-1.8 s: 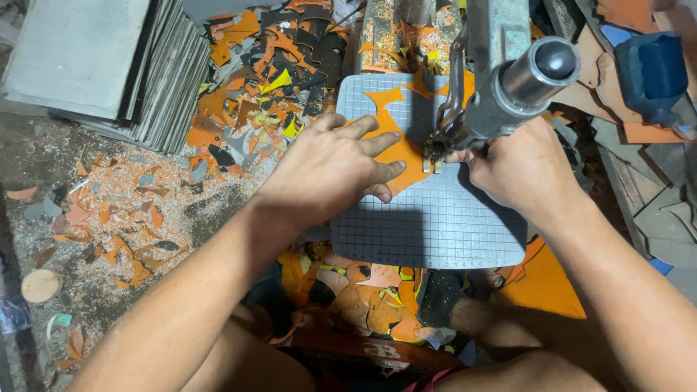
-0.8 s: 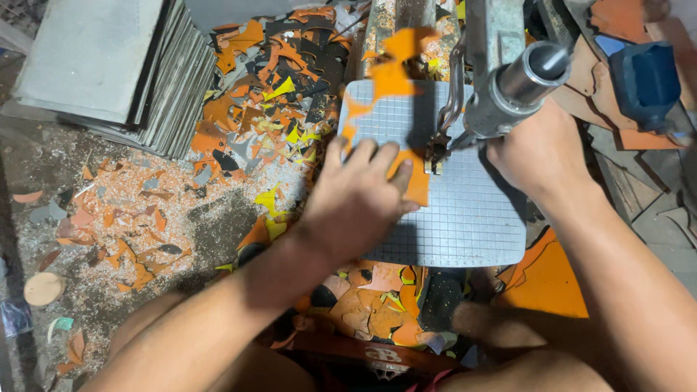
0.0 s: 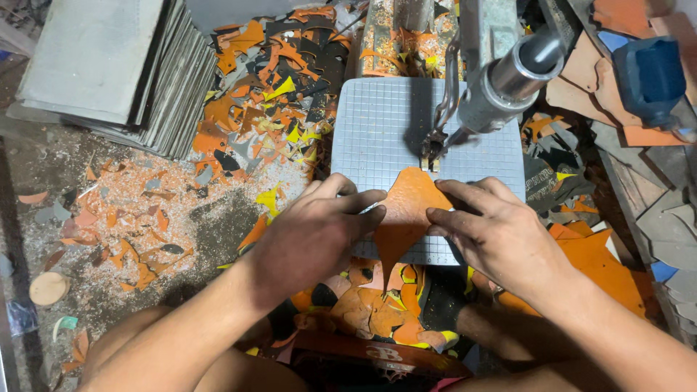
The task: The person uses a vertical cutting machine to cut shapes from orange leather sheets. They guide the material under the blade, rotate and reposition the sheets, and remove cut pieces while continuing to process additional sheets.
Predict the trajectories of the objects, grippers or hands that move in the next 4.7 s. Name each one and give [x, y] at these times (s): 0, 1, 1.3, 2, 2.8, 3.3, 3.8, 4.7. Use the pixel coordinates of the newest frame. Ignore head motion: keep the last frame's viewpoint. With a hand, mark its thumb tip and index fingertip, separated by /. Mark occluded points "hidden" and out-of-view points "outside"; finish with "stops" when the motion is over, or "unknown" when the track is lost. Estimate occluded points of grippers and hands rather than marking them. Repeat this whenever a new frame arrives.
small orange leather piece: [408, 212] [412, 206] [412, 204] [419, 201] [422, 189] [421, 183] [420, 173] [408, 160]
left hand: [362, 258]/[381, 211] [358, 243]/[387, 204] [355, 235]/[385, 206] [378, 232]/[399, 208] [380, 217]/[404, 183] [384, 205]/[406, 170] [389, 193]/[407, 158] [337, 197]/[369, 166]
right hand: [454, 236]/[432, 213] [460, 226]/[439, 206] [455, 228]/[439, 207] [452, 212]/[452, 193] [455, 190]/[462, 168] [454, 180]/[460, 154] [455, 160]/[454, 152] [419, 222]/[428, 205]

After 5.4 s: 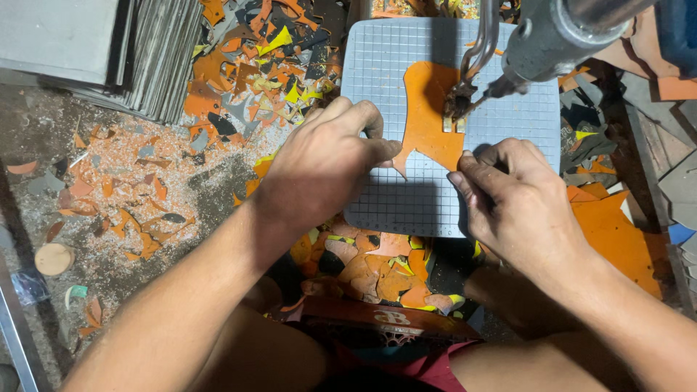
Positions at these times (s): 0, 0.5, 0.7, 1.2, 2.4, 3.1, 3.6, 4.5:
small orange leather piece: [431, 114] [428, 106] [424, 101] [418, 93] [430, 122] [429, 110] [427, 93] [400, 127]
left hand: [368, 158]/[391, 153] [369, 166]/[397, 153] [375, 173]/[402, 156] [404, 185]/[412, 158] [433, 159]/[426, 114] [437, 147]/[422, 105] [436, 134]/[420, 93] [365, 146]/[389, 119]
right hand: [460, 181]/[461, 163] [471, 164]/[466, 144] [475, 154]/[468, 135] [487, 126]/[489, 119] [480, 166]/[484, 129] [475, 167]/[474, 142] [473, 153]/[473, 130] [565, 65]/[574, 38]

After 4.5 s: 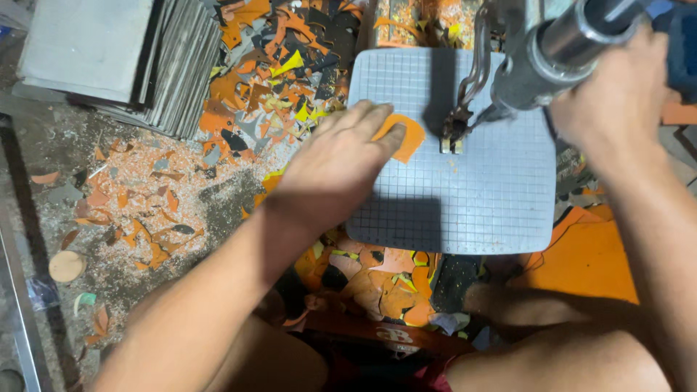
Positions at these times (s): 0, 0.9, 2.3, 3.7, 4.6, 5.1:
large orange leather sheet: [583, 264] [583, 264] [690, 307] [397, 269] [423, 237] [429, 232]
left hand: [370, 155]/[393, 129] [367, 270]/[350, 247] [368, 250]/[340, 231] [253, 358]/[260, 336] [242, 308]/[244, 295] [295, 330]/[296, 314]
right hand: [561, 78]/[568, 53] [642, 194]/[651, 185] [595, 337]/[611, 332] [565, 220]/[569, 174] [550, 332]/[485, 282] [578, 299]/[502, 264]

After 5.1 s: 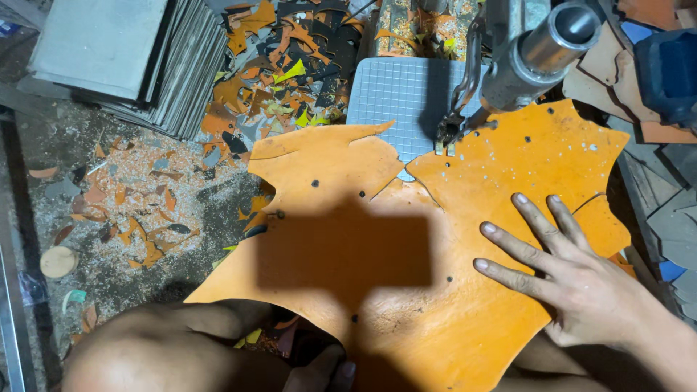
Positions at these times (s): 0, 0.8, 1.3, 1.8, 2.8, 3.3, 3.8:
large orange leather sheet: [414, 234] [413, 214] [419, 210] [419, 204] [401, 179] [414, 176] [422, 160]
left hand: [284, 326]/[286, 311] [345, 299]/[346, 285] [364, 298]/[362, 283] [377, 299]/[374, 285] [404, 284]/[380, 251] [407, 257]/[394, 231] [375, 211]/[371, 191]
right hand: [551, 301]/[478, 262] [545, 279]/[468, 229] [557, 266]/[482, 213] [558, 257]/[485, 202] [534, 275]/[501, 194] [540, 248]/[533, 188] [517, 250]/[525, 196]

